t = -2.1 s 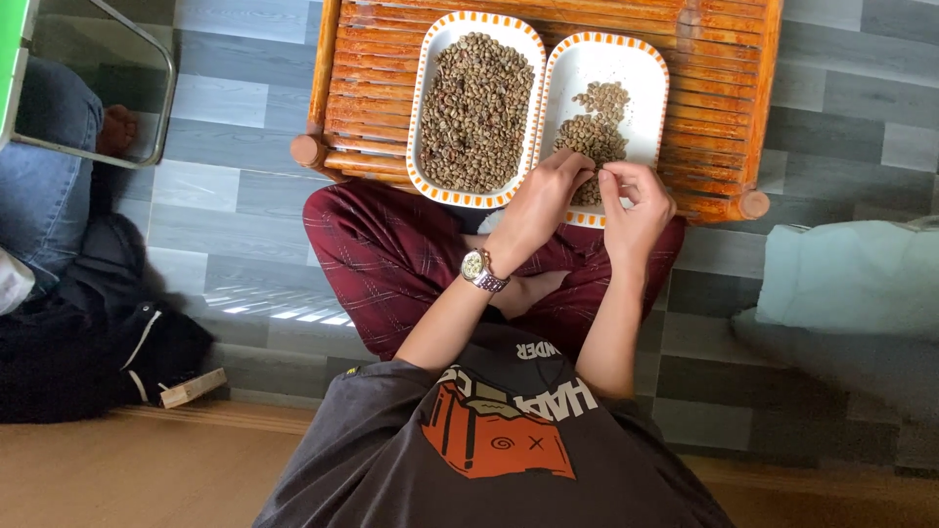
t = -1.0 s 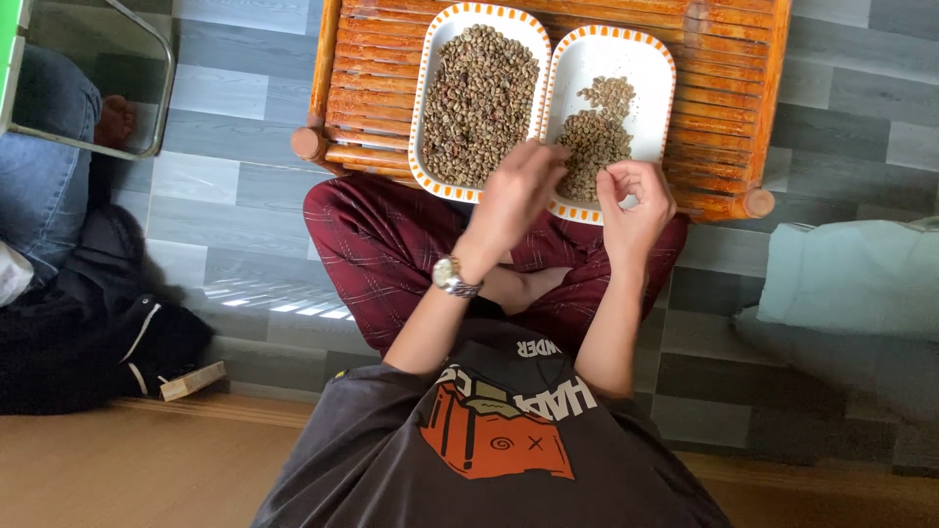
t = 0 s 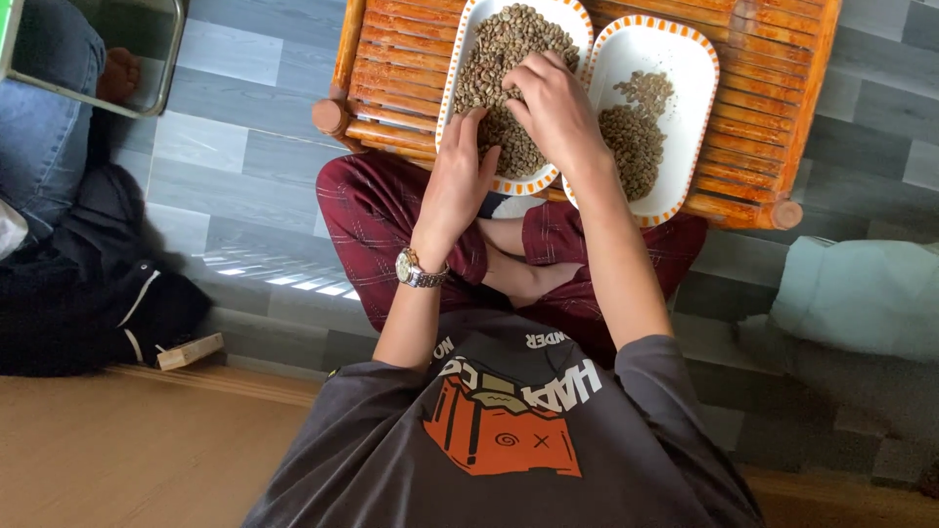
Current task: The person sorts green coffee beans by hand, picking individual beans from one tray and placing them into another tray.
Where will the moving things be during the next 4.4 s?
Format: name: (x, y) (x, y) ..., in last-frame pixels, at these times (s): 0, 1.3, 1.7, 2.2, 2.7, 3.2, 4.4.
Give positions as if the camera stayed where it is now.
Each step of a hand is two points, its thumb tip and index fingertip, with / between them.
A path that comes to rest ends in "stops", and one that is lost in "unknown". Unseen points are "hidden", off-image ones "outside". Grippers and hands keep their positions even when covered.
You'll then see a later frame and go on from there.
left hand: (493, 154)/(484, 109) (497, 158)/(486, 114) (504, 157)/(495, 115) (503, 153)/(499, 111) (478, 90)/(484, 60) (485, 79)/(487, 62) (483, 68)/(494, 55)
right hand: (513, 97)/(507, 82) (519, 94)/(511, 91) (579, 112)/(576, 110) (651, 134)/(655, 120) (643, 169)/(646, 162) (637, 173)/(648, 166) (630, 175)/(640, 169)

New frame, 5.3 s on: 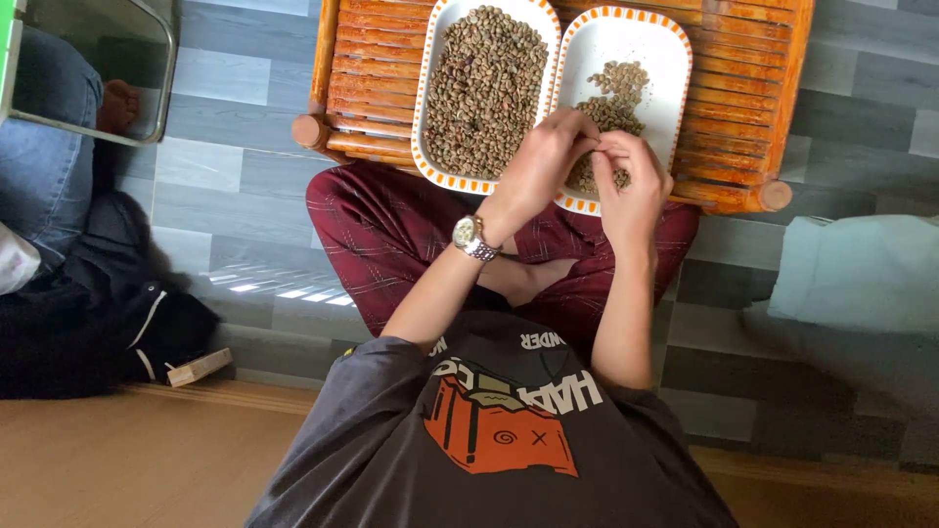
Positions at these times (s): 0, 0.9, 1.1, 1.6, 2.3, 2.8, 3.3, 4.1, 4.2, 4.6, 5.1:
left hand: (594, 146)/(593, 140) (517, 87)/(527, 76) (518, 84)/(502, 59) (497, 75)/(500, 79) (495, 78)/(499, 75) (480, 65)/(507, 58) (528, 98)/(533, 69) (495, 88)/(501, 63) (497, 82)/(510, 69) (493, 88)/(499, 79) (506, 95)/(500, 97)
right hand: (599, 150)/(601, 133) (601, 162)/(608, 152) (597, 167)/(601, 155) (595, 169)/(599, 159) (593, 172)/(597, 162) (593, 172)/(599, 161) (591, 173)/(597, 161) stops

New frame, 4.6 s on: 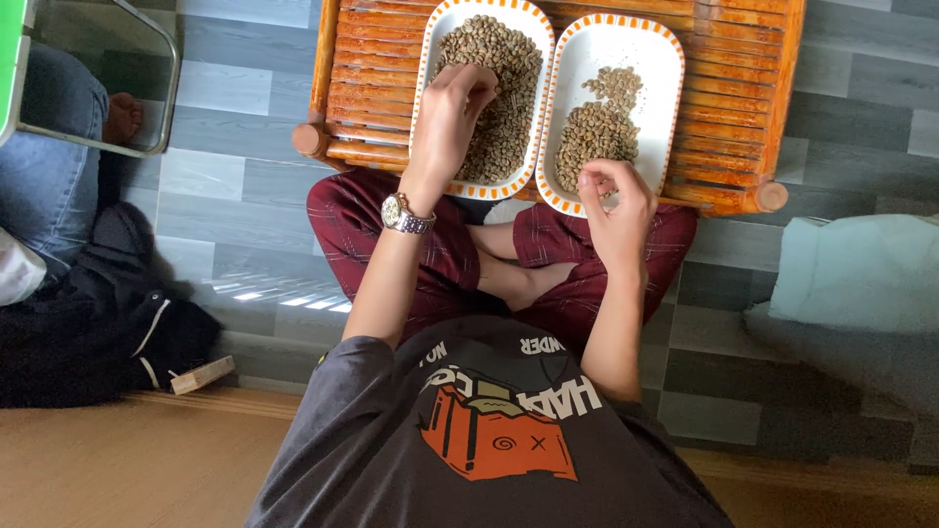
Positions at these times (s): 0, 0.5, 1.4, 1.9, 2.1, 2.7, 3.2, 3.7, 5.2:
orange bamboo slatted table: (553, 79) (553, 79) (553, 79) (574, 84) (580, 81) (587, 84) (585, 84) (576, 99) (608, 78)
left hand: (487, 93)/(493, 84) (500, 100)/(494, 102) (364, 72)/(350, 57) (340, 95)/(326, 96) (345, 96)/(326, 92) (339, 97)/(320, 93) (333, 68)/(320, 58) (356, 105)/(336, 94) (429, 26)/outside
right hand: (581, 179)/(586, 166) (582, 180)/(585, 167) (787, 161)/(817, 150) (792, 162)/(815, 155) (795, 163)/(821, 155) (798, 169)/(822, 161) (791, 167)/(811, 160) (782, 175)/(786, 174) (695, 242)/(715, 241)

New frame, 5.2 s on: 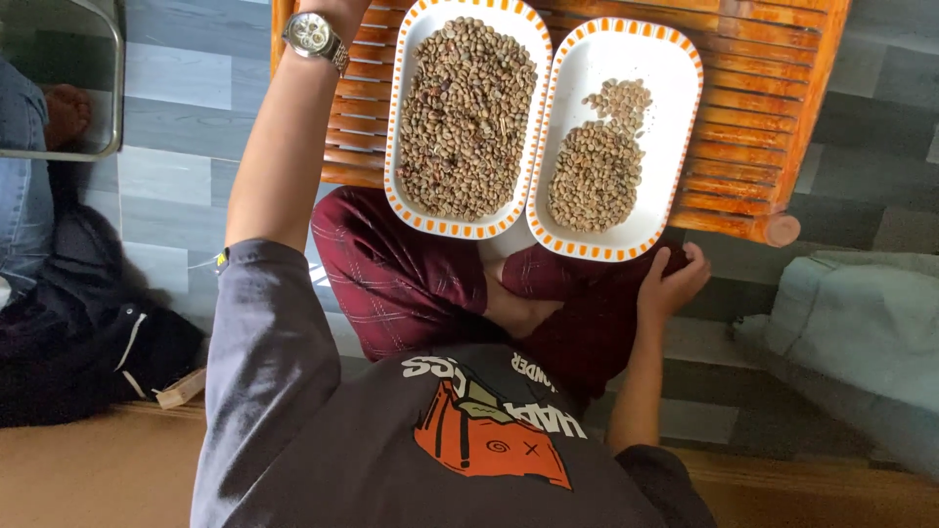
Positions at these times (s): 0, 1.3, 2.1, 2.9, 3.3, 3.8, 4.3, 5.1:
left hand: (346, 6)/outside (385, 1)/(389, 5) (461, 41)/(465, 36) (475, 135)/(473, 137) (499, 292)/(494, 284) (510, 315)/(505, 314) (517, 306)/(512, 305) (500, 276)/(491, 284)
right hand: (668, 243)/(689, 242) (663, 249)/(681, 241) (673, 261)/(696, 249) (666, 265)/(668, 261) (530, 270)/(532, 261) (516, 293)/(520, 289) (574, 251)/(577, 261) (534, 275)/(534, 290)

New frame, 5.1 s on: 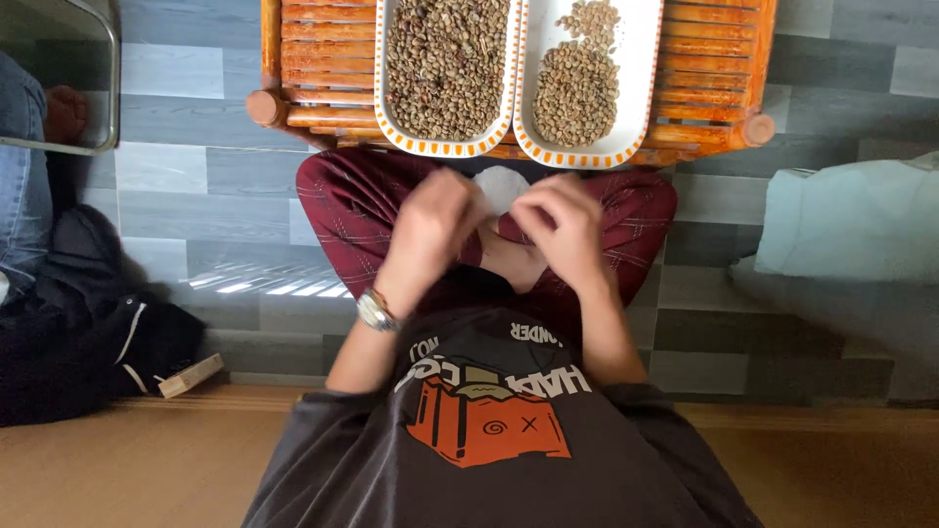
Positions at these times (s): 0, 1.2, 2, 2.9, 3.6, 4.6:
left hand: (484, 193)/(476, 199) (420, 88)/(423, 85) (511, 215)/(510, 214) (504, 217)/(502, 216) (456, 155)/(449, 154) (460, 119)/(456, 109)
right hand: (516, 197)/(517, 209) (541, 194)/(546, 189) (518, 203)/(514, 205) (499, 212)/(506, 214) (588, 135)/(595, 115) (555, 182)/(558, 174)

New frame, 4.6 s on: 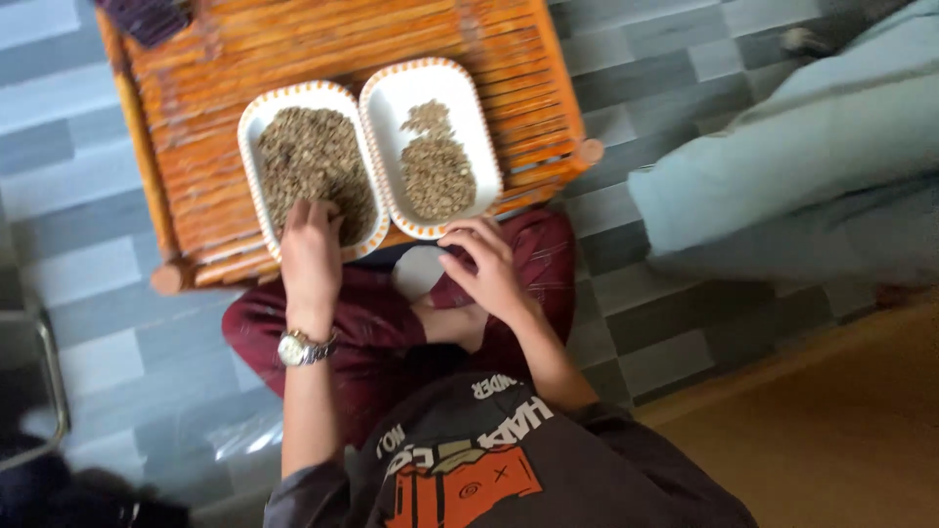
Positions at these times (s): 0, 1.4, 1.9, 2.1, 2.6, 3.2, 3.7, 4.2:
left hand: (345, 225)/(336, 219) (413, 298)/(416, 291) (395, 297)/(403, 292) (395, 294)/(403, 290) (335, 217)/(333, 212) (319, 136)/(313, 121) (315, 150)/(317, 152) (326, 176)/(321, 180)
right hand: (439, 252)/(438, 244) (421, 290)/(426, 290) (422, 258)/(422, 253) (412, 283)/(405, 286) (436, 224)/(436, 204) (435, 240)/(433, 226) (438, 240)/(437, 229) (430, 237)/(432, 231)

